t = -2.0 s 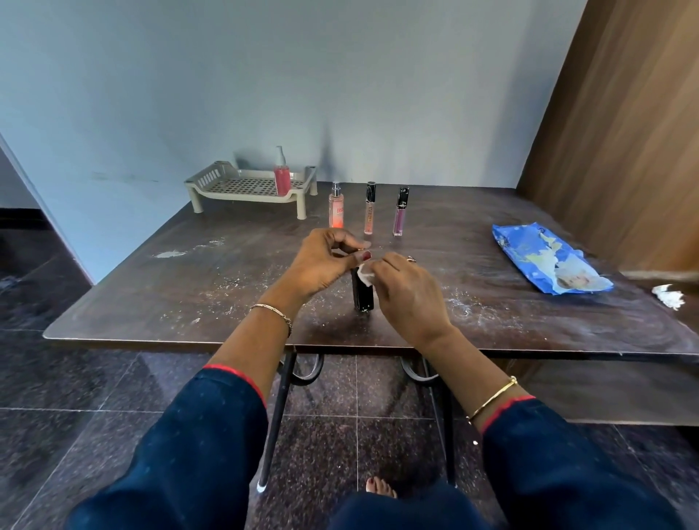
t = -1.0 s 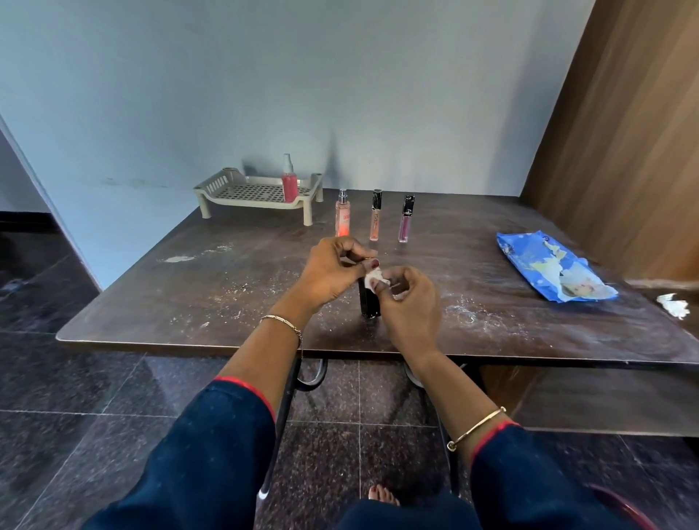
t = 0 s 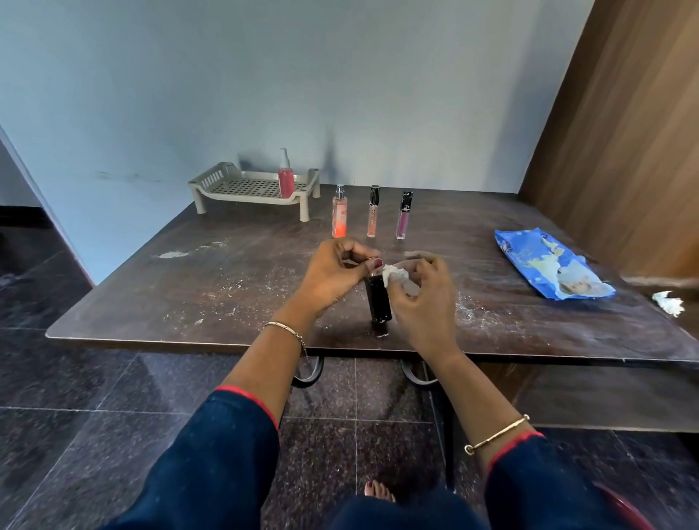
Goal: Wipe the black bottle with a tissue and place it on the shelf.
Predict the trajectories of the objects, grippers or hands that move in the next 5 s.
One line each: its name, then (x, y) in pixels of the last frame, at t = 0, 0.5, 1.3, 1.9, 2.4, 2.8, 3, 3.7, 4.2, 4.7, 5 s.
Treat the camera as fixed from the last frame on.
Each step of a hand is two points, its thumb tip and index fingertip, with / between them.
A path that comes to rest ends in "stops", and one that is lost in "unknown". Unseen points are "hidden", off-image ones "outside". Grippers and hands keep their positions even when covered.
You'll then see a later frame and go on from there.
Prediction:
small white tissue: (393, 274) (372, 280) (374, 299) (375, 298) (380, 313) (389, 315) (388, 296) (374, 317) (402, 307) (386, 316) (370, 313)
right hand: (392, 276)/(392, 271) (385, 294)/(373, 284) (389, 319)/(381, 309) (395, 307)/(383, 303) (391, 327)/(383, 320) (402, 313)/(385, 308) (405, 312)/(393, 306) (385, 319)/(384, 323) (423, 310)/(413, 311) (398, 319)/(396, 320) (389, 315)/(381, 317)

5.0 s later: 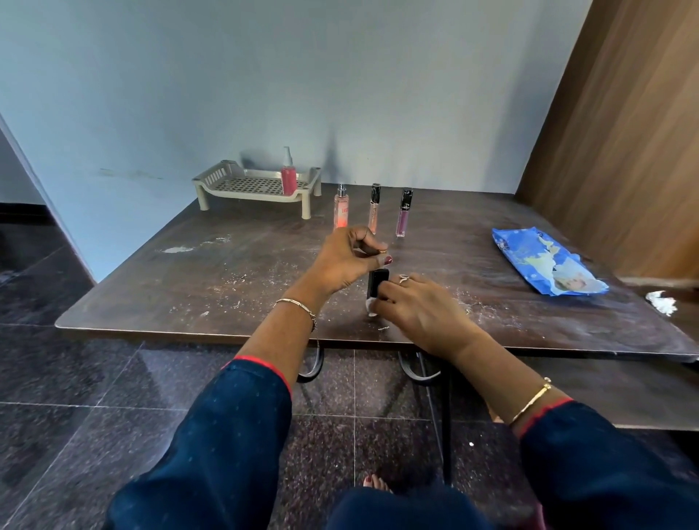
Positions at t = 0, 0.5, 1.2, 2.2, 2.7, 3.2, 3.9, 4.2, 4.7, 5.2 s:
black bottle with gold top: (376, 284) (373, 285) (369, 286) (370, 289) (374, 286) (374, 287) (375, 275) (371, 279) (364, 258) (364, 263)
small white tissue: (371, 306) (417, 285) (379, 288) (379, 276) (375, 306) (393, 302) (425, 278) (388, 267) (383, 293) (383, 280)
left hand: (386, 261)/(382, 252) (379, 264)/(384, 256) (382, 255)/(381, 257) (384, 255)/(382, 254) (385, 256)/(383, 257) (385, 255)/(382, 257) (370, 247)/(368, 242) (375, 234)/(379, 235) (356, 219)/(361, 228) (366, 233)/(367, 243)
right hand: (389, 308)/(381, 310) (430, 297)/(420, 288) (388, 298)/(381, 294) (390, 286)/(380, 279) (385, 309)/(376, 306) (405, 300)/(391, 299) (428, 283)/(425, 274) (400, 270)/(387, 256) (400, 296)/(387, 292) (384, 295)/(384, 266)

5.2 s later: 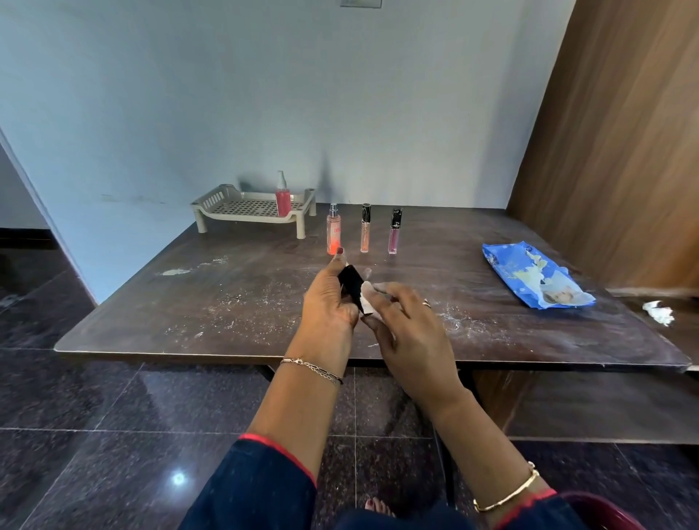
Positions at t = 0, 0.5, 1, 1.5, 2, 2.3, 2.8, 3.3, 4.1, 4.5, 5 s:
black bottle with gold top: (352, 282) (357, 285) (360, 283) (356, 292) (360, 294) (348, 294) (346, 300) (352, 311) (354, 319) (338, 293) (346, 310)
small white tissue: (368, 298) (377, 307) (389, 300) (377, 306) (394, 278) (365, 309) (387, 296) (344, 292) (352, 302) (359, 327) (338, 294)
left hand: (352, 253)/(354, 262) (355, 253)/(354, 264) (349, 248)/(352, 258) (348, 258)/(355, 269) (349, 255)/(358, 252) (338, 260)/(350, 263) (337, 266)/(349, 263) (338, 266)/(349, 266) (338, 273)/(350, 273) (321, 257)/(336, 250) (330, 263)/(346, 260)
right hand: (370, 313)/(369, 284) (388, 303)/(381, 292) (376, 304)/(382, 277) (384, 312)/(380, 299) (398, 286)/(390, 261) (378, 325)/(362, 305) (395, 302)/(396, 290) (356, 299)/(341, 293) (367, 303)/(348, 302) (375, 335)/(361, 324) (354, 299)/(336, 292)

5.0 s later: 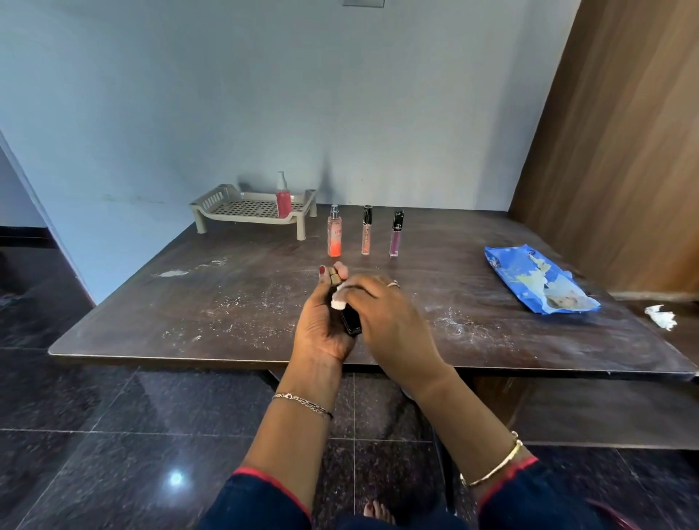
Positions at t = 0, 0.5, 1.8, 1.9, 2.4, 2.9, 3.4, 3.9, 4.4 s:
black bottle with gold top: (347, 315) (340, 306) (349, 309) (338, 293) (329, 299) (330, 310) (321, 301) (313, 304) (336, 284)
small white tissue: (340, 299) (367, 319) (344, 289) (344, 306) (333, 324) (329, 286) (336, 304) (331, 305) (355, 295)
left hand: (331, 267)/(347, 264) (327, 268)/(341, 266) (336, 262)/(352, 249) (325, 261)/(342, 248) (312, 254)/(338, 249) (317, 257)/(344, 248) (308, 253)/(333, 244) (290, 265)/(312, 260) (318, 239)/(335, 249)
right hand: (356, 304)/(337, 296) (376, 328)/(369, 316) (362, 296)/(342, 285) (365, 314)/(345, 300) (354, 329)/(333, 317) (350, 293)/(329, 277) (356, 311)/(333, 301) (343, 310)/(328, 297) (340, 311)/(352, 298)

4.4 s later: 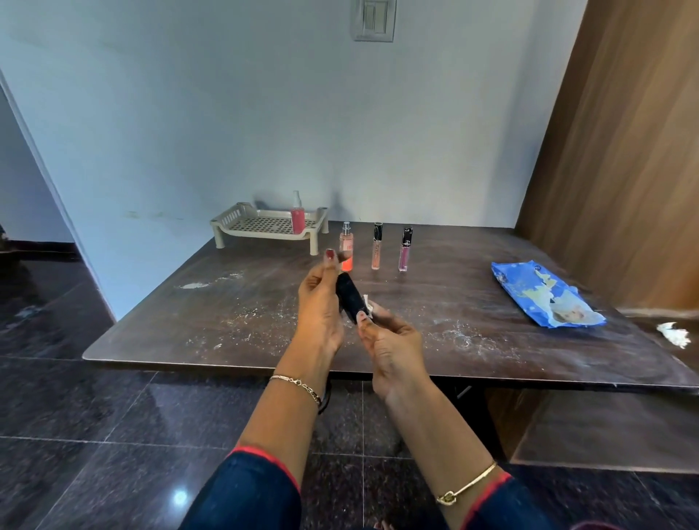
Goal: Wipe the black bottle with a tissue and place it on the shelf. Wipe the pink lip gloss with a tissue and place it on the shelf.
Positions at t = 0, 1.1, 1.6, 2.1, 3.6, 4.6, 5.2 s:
black bottle with gold top: (349, 295) (268, 205) (280, 214) (281, 220) stops
small white tissue: (367, 306) (300, 242) (302, 243) (305, 249) (432, 266) (452, 291) (430, 276)
pink lip gloss with black cap: (405, 249) (405, 249) (405, 249) (405, 249) (407, 250) (418, 297) (417, 298)
left hand: (333, 254)/(349, 263) (273, 174)/(259, 178) (286, 192)/(276, 195) (285, 200)/(273, 200) (413, 225)/(411, 226) (426, 264)/(423, 258) (397, 277)/(420, 268)
right hand: (354, 321)/(364, 309) (299, 246)/(306, 238) (300, 245)/(305, 240) (303, 252)/(308, 247) (429, 271)/(435, 264) (450, 300)/(462, 292) (435, 277)/(439, 277)

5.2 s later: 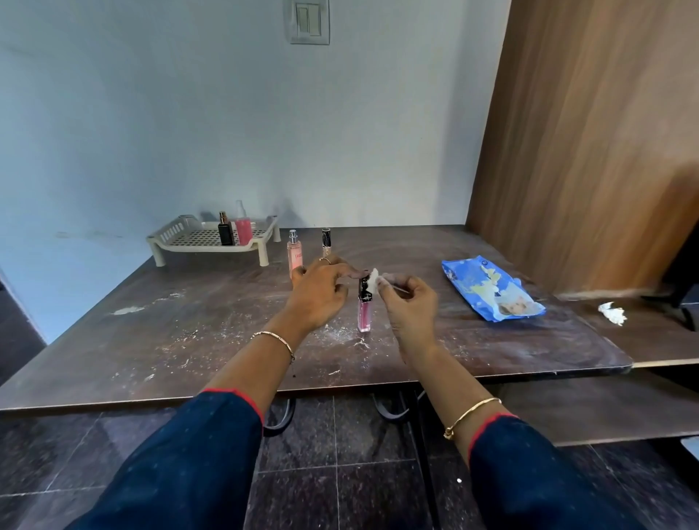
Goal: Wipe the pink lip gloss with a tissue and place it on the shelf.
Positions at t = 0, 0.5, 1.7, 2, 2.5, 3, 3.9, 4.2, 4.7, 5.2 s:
small white tissue: (374, 281) (367, 295) (370, 280) (374, 281) (375, 296) (375, 297) (372, 278) (369, 283) (361, 292) (362, 306)
left hand: (340, 284)/(364, 273) (338, 284)/(364, 272) (339, 287)/(364, 276) (338, 286)/(364, 274) (335, 287)/(363, 275) (355, 278)/(368, 276) (362, 275)/(362, 274) stops
right hand: (378, 281)/(382, 281) (370, 298)/(371, 295) (364, 283)/(372, 277) (368, 286)/(374, 277) (369, 300)/(378, 291) (362, 300)/(376, 298) (376, 285)/(375, 274) (367, 291)/(368, 289) (363, 304)/(359, 294) (373, 315)/(365, 305)

